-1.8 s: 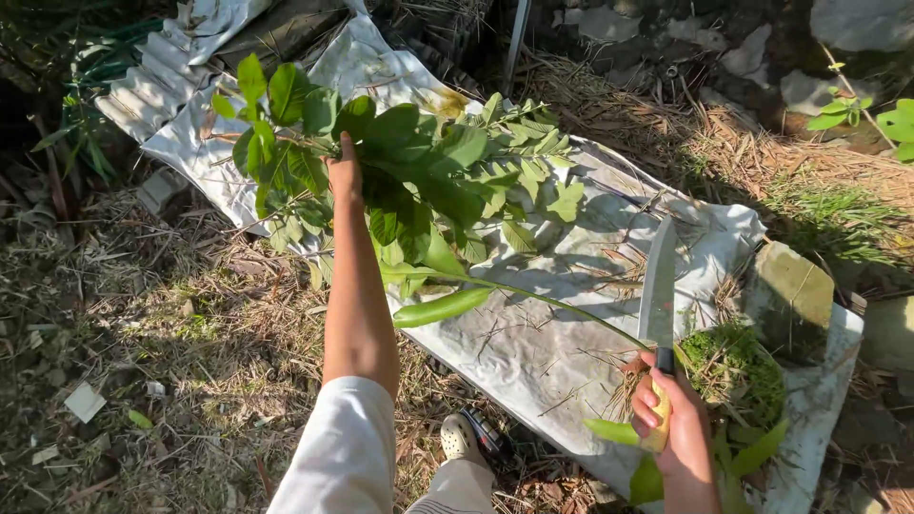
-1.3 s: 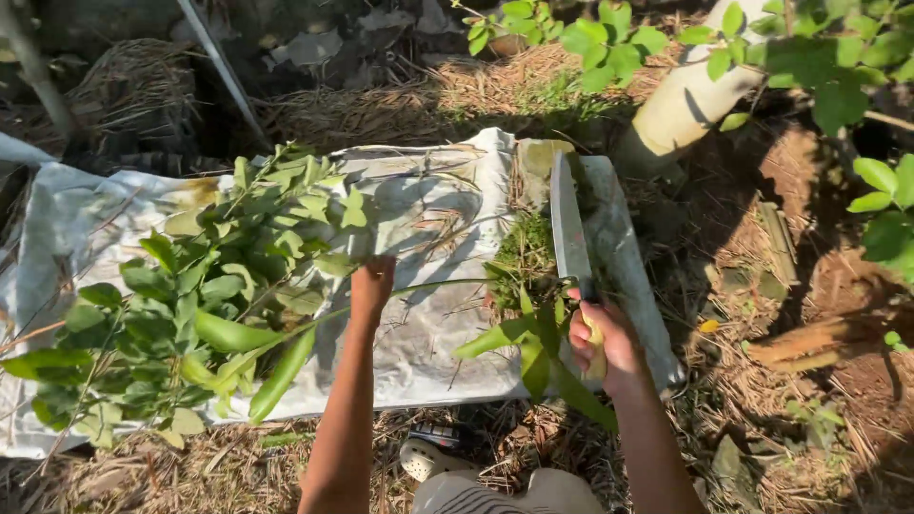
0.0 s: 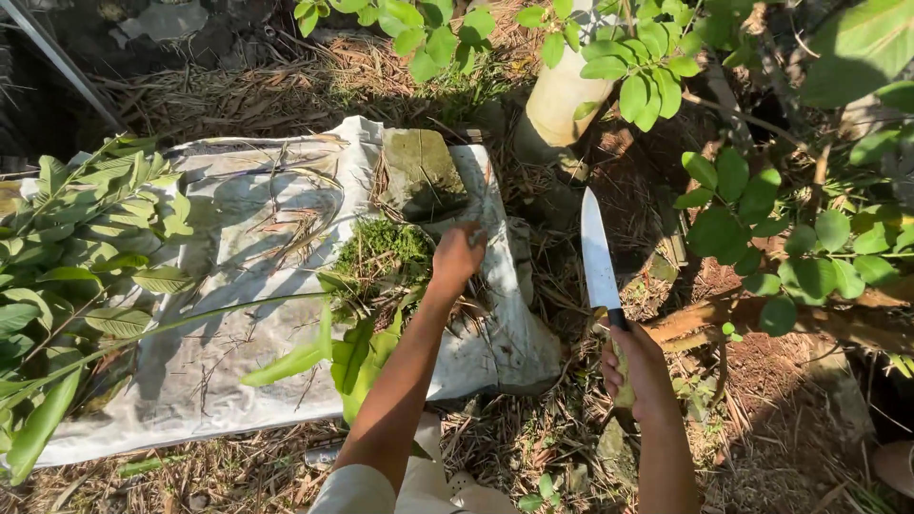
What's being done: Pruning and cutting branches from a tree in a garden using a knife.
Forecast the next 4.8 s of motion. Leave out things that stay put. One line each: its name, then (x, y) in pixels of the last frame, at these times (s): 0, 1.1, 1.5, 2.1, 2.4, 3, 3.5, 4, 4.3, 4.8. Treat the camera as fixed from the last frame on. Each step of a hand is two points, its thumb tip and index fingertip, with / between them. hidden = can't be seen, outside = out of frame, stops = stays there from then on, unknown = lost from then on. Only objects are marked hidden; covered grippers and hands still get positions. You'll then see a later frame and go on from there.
large knife with pale handle: (604, 286) (541, 179) (503, 172) (504, 196) (508, 226) (608, 246) (589, 228) (594, 210) (608, 141) (576, 144)
long forked branch with bright leaves: (436, 36) (451, 91) (461, 179) (455, 216) (446, 242) (474, 271) (459, 287) (465, 303) (474, 318) (470, 326)
left hand: (483, 235)/(479, 226) (448, 155)/(449, 159) (478, 263)/(488, 251) (427, 158)/(427, 156) (419, 187)/(416, 199) (440, 242)/(439, 247) (437, 256)/(436, 259) (436, 271)/(436, 271) (439, 286)/(438, 290) (432, 310)/(437, 312)
right hand: (614, 330)/(606, 329) (529, 210)/(532, 220) (483, 211)/(501, 210) (484, 254)/(497, 236) (490, 286)/(508, 263) (590, 297)/(593, 301) (585, 287)/(589, 293) (596, 271)/(605, 278) (602, 185)/(620, 177) (572, 114)/(583, 79)

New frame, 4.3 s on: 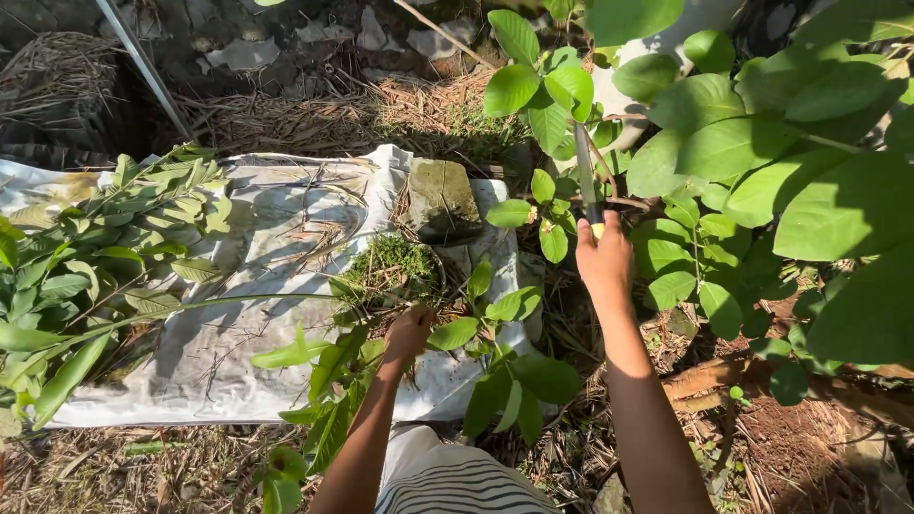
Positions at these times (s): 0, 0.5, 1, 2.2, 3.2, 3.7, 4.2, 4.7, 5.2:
large knife with pale handle: (588, 183) (560, 185) (534, 187) (473, 160) (456, 112) (466, 141) (462, 209) (479, 91) (483, 149)
slender branch with a yellow leaf: (493, 64) (493, 64) (266, 268) (330, 245) (325, 238) (327, 239) (314, 247) (329, 240) (331, 238)
long forked branch with bright leaves: (464, 343) (460, 355) (409, 244) stops
left hand: (433, 312)/(433, 316) (426, 335)/(431, 338) (400, 183)/(382, 154) (416, 232)/(411, 244) (423, 210)/(423, 217) (426, 198)/(427, 211) (418, 212)/(419, 224) (422, 216)/(421, 225) (417, 227)/(418, 233)
right hand: (584, 222)/(600, 216) (560, 160)/(570, 130) (580, 196)/(566, 180) (468, 214)/(490, 206) (420, 192)/(451, 196) (453, 216)/(485, 216) (461, 256)/(483, 252) (454, 194)/(485, 198) (471, 214)/(493, 222)

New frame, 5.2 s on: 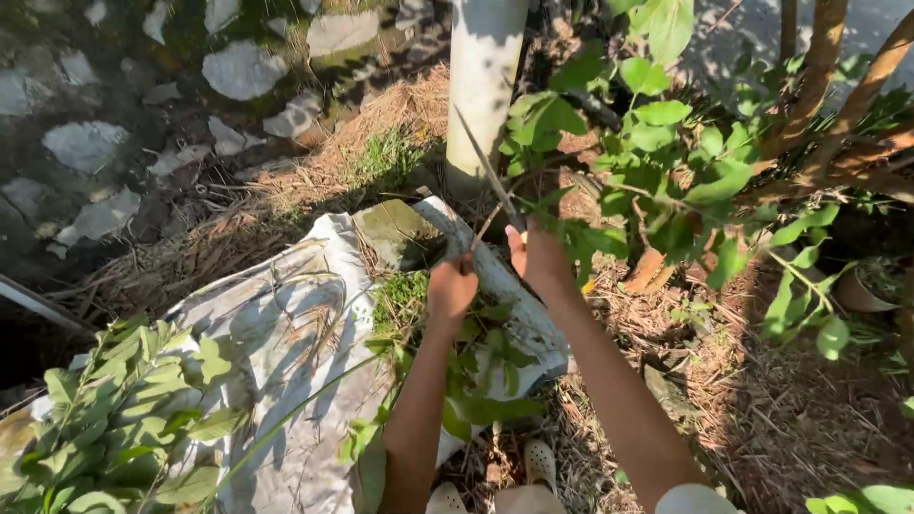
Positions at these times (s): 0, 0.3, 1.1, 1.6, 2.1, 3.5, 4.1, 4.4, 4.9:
large knife with pale handle: (493, 174) (551, 112) (529, 120) (488, 174) (512, 225) (554, 220) (482, 211) (466, 184) (395, 336)
slender branch with a yellow leaf: (436, 307) (436, 314) (431, 312) (429, 318) (444, 314) (481, 229) (435, 284) (427, 325) (179, 460)
left hand: (468, 266)/(467, 271) (464, 260)/(463, 270) (465, 261)/(466, 264) (463, 267)/(461, 270) (475, 262)/(473, 266) (487, 224)/(496, 219) (449, 265)/(452, 264) (440, 273)/(448, 271) (435, 431)/(417, 433)
right hand: (510, 231)/(528, 230) (549, 192)/(561, 187) (533, 198)/(546, 201) (509, 229)/(527, 223) (520, 255)/(533, 257) (567, 284)/(580, 281) (483, 227)/(497, 234) (494, 239)/(501, 231) (434, 374)/(442, 373)

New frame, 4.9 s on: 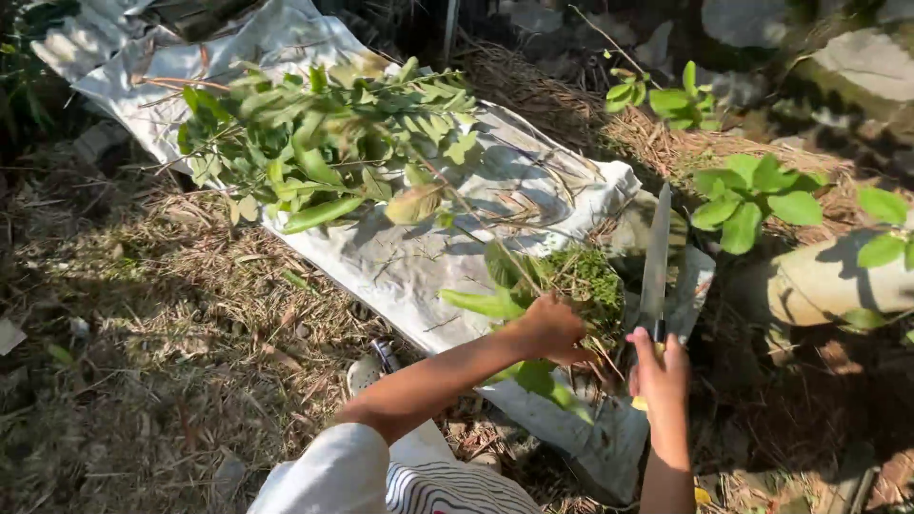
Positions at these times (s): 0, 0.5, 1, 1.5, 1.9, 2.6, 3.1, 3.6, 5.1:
large knife with pale handle: (654, 286) (584, 228) (392, 115) (501, 138) (638, 270) (686, 326) (701, 333) (681, 387) (694, 309)
slender branch with a yellow leaf: (436, 186) (335, 141) (383, 86) (383, 86) (383, 86) (383, 86) (383, 86) hidden hidden
long forked branch with bright leaves: (743, 186) (743, 186) (743, 186) (743, 186) (743, 186) (743, 186) (743, 186) (788, 97) (711, 242)
left hand: (590, 359)/(572, 344) (187, 155)/(229, 158) (231, 125)/(253, 145) (392, 128)/(404, 132) (534, 188)/(541, 198) (610, 198)/(611, 202) (676, 168)/(649, 139) (712, 148)/(703, 138) (690, 259)/(666, 263)
right hand: (640, 335)/(641, 343) (564, 275)/(563, 283) (398, 156)/(403, 168) (485, 171)/(483, 184) (596, 294)/(589, 300) (651, 347)/(640, 349) (679, 356)/(663, 359) (660, 409)/(647, 411) (650, 323)/(655, 321)

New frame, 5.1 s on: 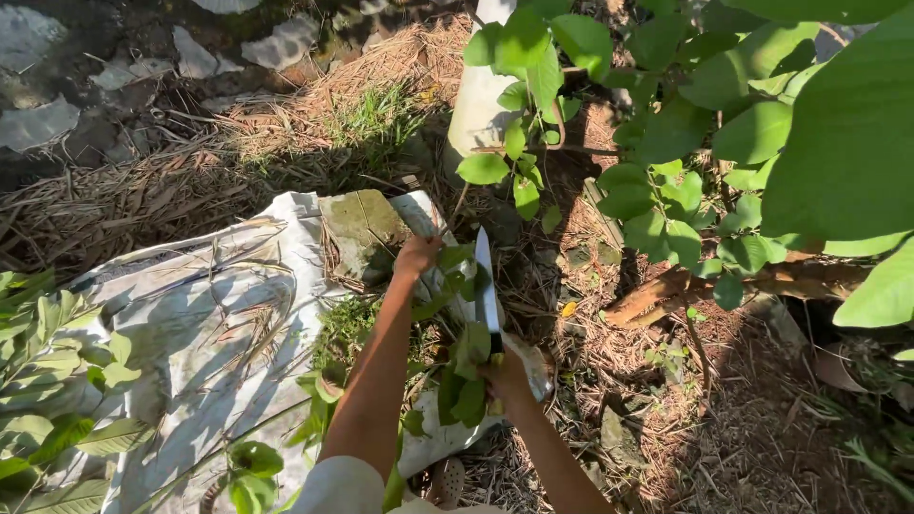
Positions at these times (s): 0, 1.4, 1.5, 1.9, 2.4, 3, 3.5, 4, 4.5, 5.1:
large knife with pale handle: (488, 307) hidden hidden hidden (585, 267) (570, 236) (562, 226) (556, 217) hidden hidden
long forked branch with bright leaves: (436, 264) (458, 338) (465, 326) (463, 294) (472, 287) (477, 295) (488, 291) (481, 289) (479, 298) (536, 327)
left hand: (442, 238)/(432, 257) (439, 340)/(443, 341) (454, 314)/(454, 331) (464, 239)/(459, 233) (471, 232)/(479, 241) (471, 239)/(476, 248) (482, 253)/(479, 256) (482, 236)/(481, 247) (471, 266)/(474, 260) (507, 211)/(498, 176)
right hand: (475, 364)/(477, 350) (555, 259)/(560, 250) (557, 257)/(562, 247) (557, 269)/(564, 262) (588, 293)/(597, 294) (568, 240)/(582, 245) (559, 266)/(554, 264) (564, 254)/(580, 249) (562, 258)/(573, 262) (576, 231)/(593, 213)

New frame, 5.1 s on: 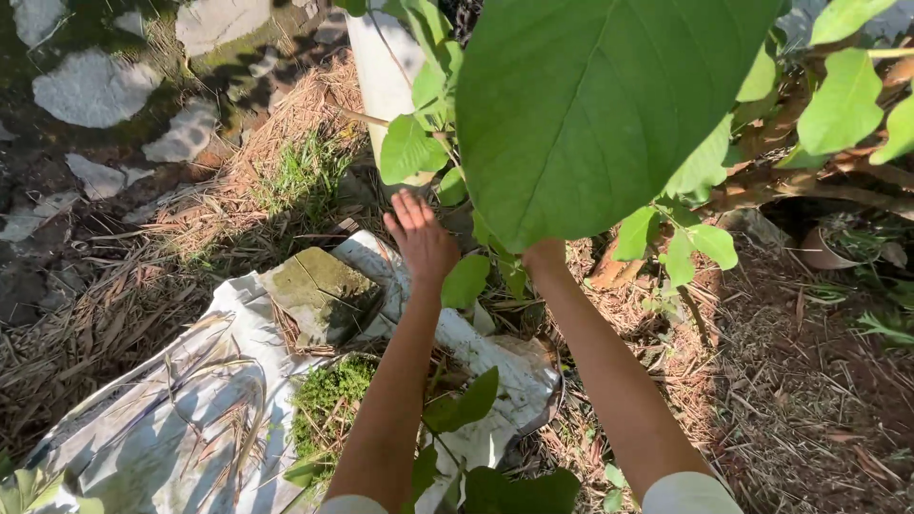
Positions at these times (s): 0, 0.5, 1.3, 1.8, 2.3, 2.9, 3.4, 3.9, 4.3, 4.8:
large knife with pale handle: hidden (489, 208) (461, 188) (460, 194) (465, 178) (473, 185) (480, 191) (508, 188) (333, 282) outside
long forked branch with bright leaves: (450, 328) (430, 257) (428, 278) (416, 278) (418, 274) (415, 272) (417, 268) (375, 268) (193, 334) outside
left hand: (435, 224)/(414, 195) (459, 203)/(445, 205) (426, 241)/(413, 237) (417, 256)/(413, 250) (411, 234)/(409, 237) (412, 242)/(408, 238) (415, 248)/(414, 250) (381, 251)/(379, 249) (169, 302)/(170, 301) outside
right hand: (514, 223)/(524, 203) (495, 229)/(512, 228) (483, 210)/(494, 199) (494, 208)/(498, 200) (482, 195)/(497, 194) (444, 231)/(452, 221) (493, 230)/(512, 225) (524, 222)/(536, 228) (368, 326)/(386, 329) outside

